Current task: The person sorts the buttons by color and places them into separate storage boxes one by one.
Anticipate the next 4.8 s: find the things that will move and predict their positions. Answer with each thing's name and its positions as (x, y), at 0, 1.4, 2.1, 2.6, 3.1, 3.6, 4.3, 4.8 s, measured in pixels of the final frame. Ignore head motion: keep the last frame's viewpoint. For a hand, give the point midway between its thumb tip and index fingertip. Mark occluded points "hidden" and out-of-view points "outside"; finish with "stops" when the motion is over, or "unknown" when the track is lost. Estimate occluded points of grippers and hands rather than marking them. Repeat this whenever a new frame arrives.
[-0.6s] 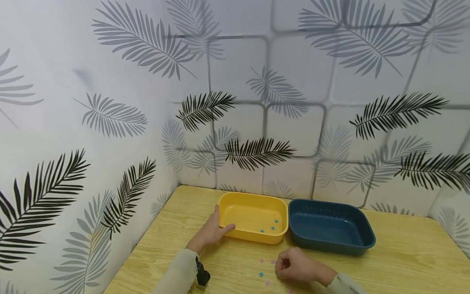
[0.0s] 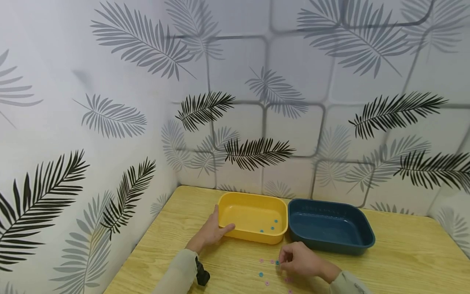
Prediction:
small blue button: hidden (279, 239) (278, 226) hidden hidden hidden hidden (265, 226)
right hand: (278, 255) (277, 231) (275, 219) (273, 215) (272, 213) (271, 210) (269, 207) (267, 206)

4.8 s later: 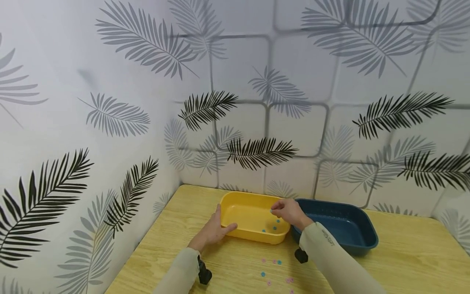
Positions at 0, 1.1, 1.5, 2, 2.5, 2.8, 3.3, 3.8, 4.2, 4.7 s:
right hand: (270, 206) (272, 210) (272, 222) (277, 243) (279, 252) stops

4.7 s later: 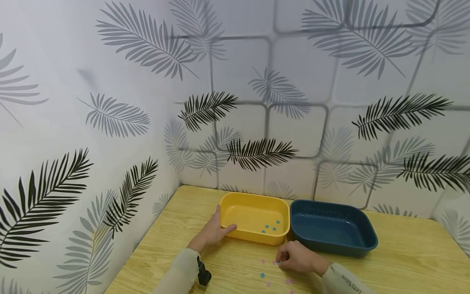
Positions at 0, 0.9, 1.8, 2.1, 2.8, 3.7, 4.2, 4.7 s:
small blue button: (279, 264) hidden hidden (284, 251) hidden (278, 230) hidden hidden
right hand: (275, 255) (279, 255) (280, 247) (280, 244) (280, 234) (275, 223) (274, 218) (274, 214)

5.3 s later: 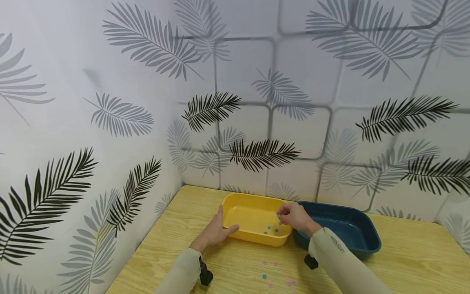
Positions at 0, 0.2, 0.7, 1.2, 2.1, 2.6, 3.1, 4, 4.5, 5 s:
right hand: (276, 211) (276, 211) (275, 209) (274, 208) (275, 213) (269, 227) (269, 248) (263, 264) stops

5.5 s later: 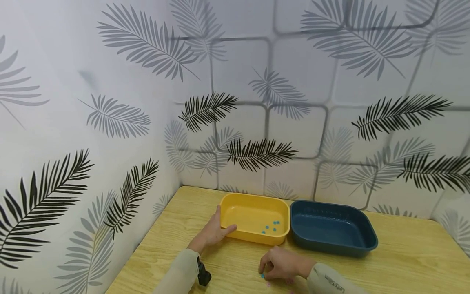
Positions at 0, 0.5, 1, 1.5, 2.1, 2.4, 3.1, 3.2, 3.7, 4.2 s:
right hand: (261, 265) (259, 267) (260, 266) (261, 265) (264, 260) (265, 256) (269, 238) (269, 234) (270, 223) (270, 219)

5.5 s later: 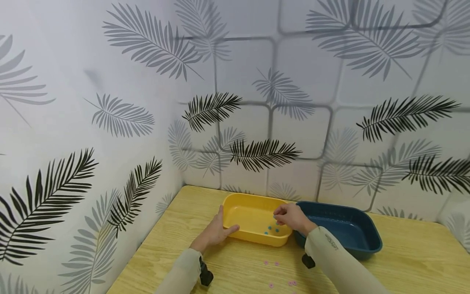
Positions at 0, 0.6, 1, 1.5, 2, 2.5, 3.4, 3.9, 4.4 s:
right hand: (272, 211) (272, 209) (271, 208) (271, 206) (275, 208) (290, 216) (347, 221) (356, 223) unknown

